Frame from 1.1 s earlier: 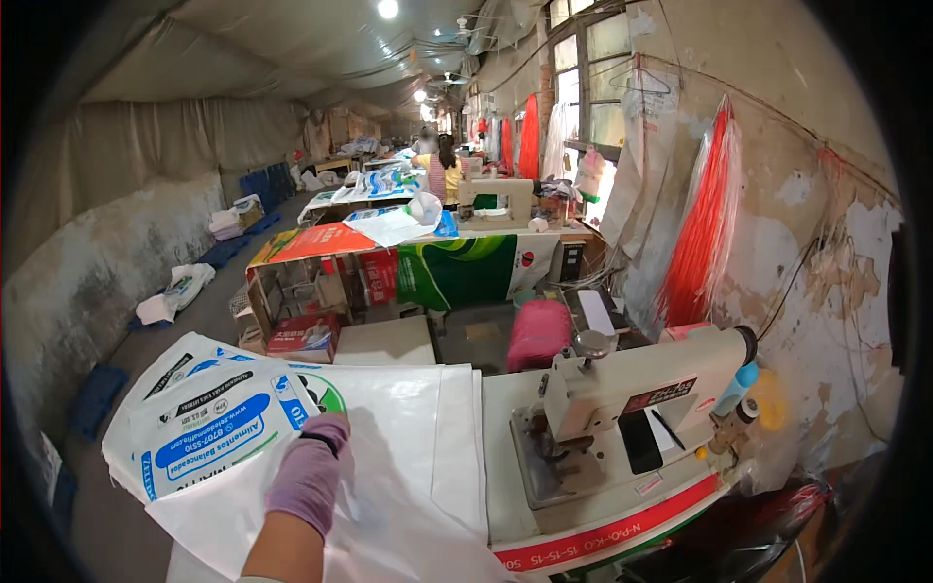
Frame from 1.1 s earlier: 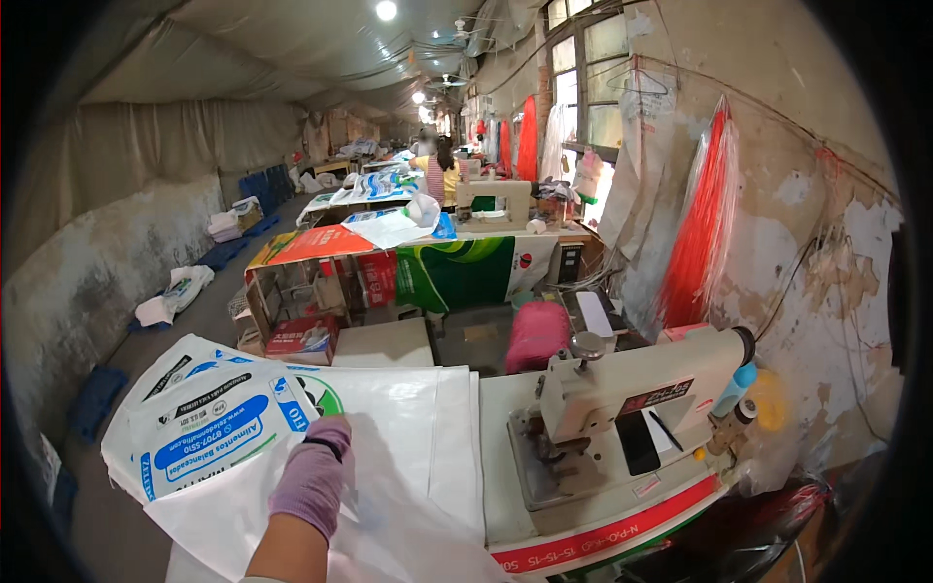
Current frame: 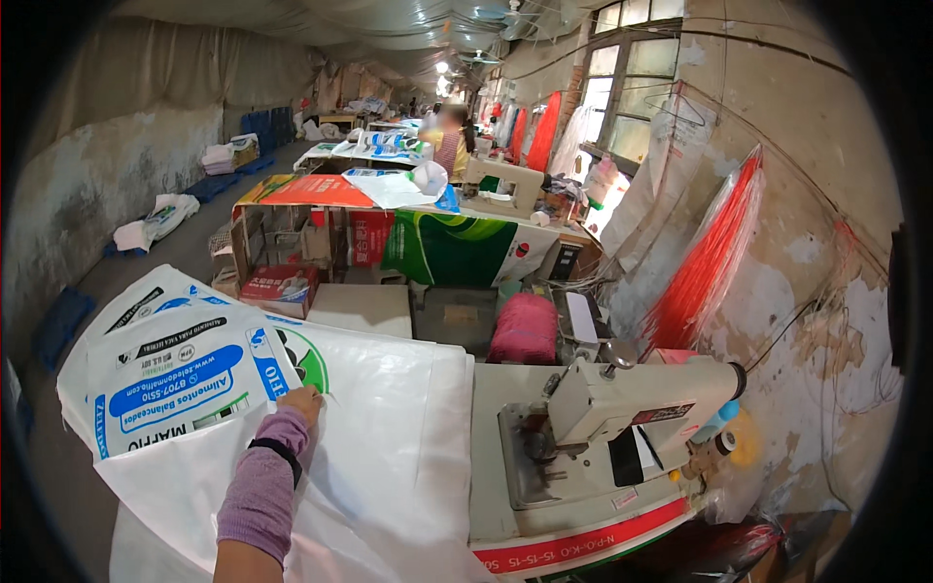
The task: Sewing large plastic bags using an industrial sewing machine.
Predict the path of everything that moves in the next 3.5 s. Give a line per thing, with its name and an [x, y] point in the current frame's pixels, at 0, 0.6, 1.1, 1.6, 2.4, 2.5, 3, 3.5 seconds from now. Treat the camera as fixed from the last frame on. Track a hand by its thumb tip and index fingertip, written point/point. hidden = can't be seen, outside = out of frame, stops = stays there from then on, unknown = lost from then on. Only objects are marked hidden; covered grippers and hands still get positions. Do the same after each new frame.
large white plastic bag with blue print: [299, 488] [300, 490] [300, 487] [294, 488] [417, 534] [420, 539] [410, 553] [418, 543]
left hand: [321, 397]/[314, 397] [322, 399]/[316, 398] [321, 398]/[315, 398] [317, 395]/[312, 396] [485, 422]/[500, 426] [487, 427]/[504, 432] [504, 519]/[518, 510] [492, 434]/[508, 428]

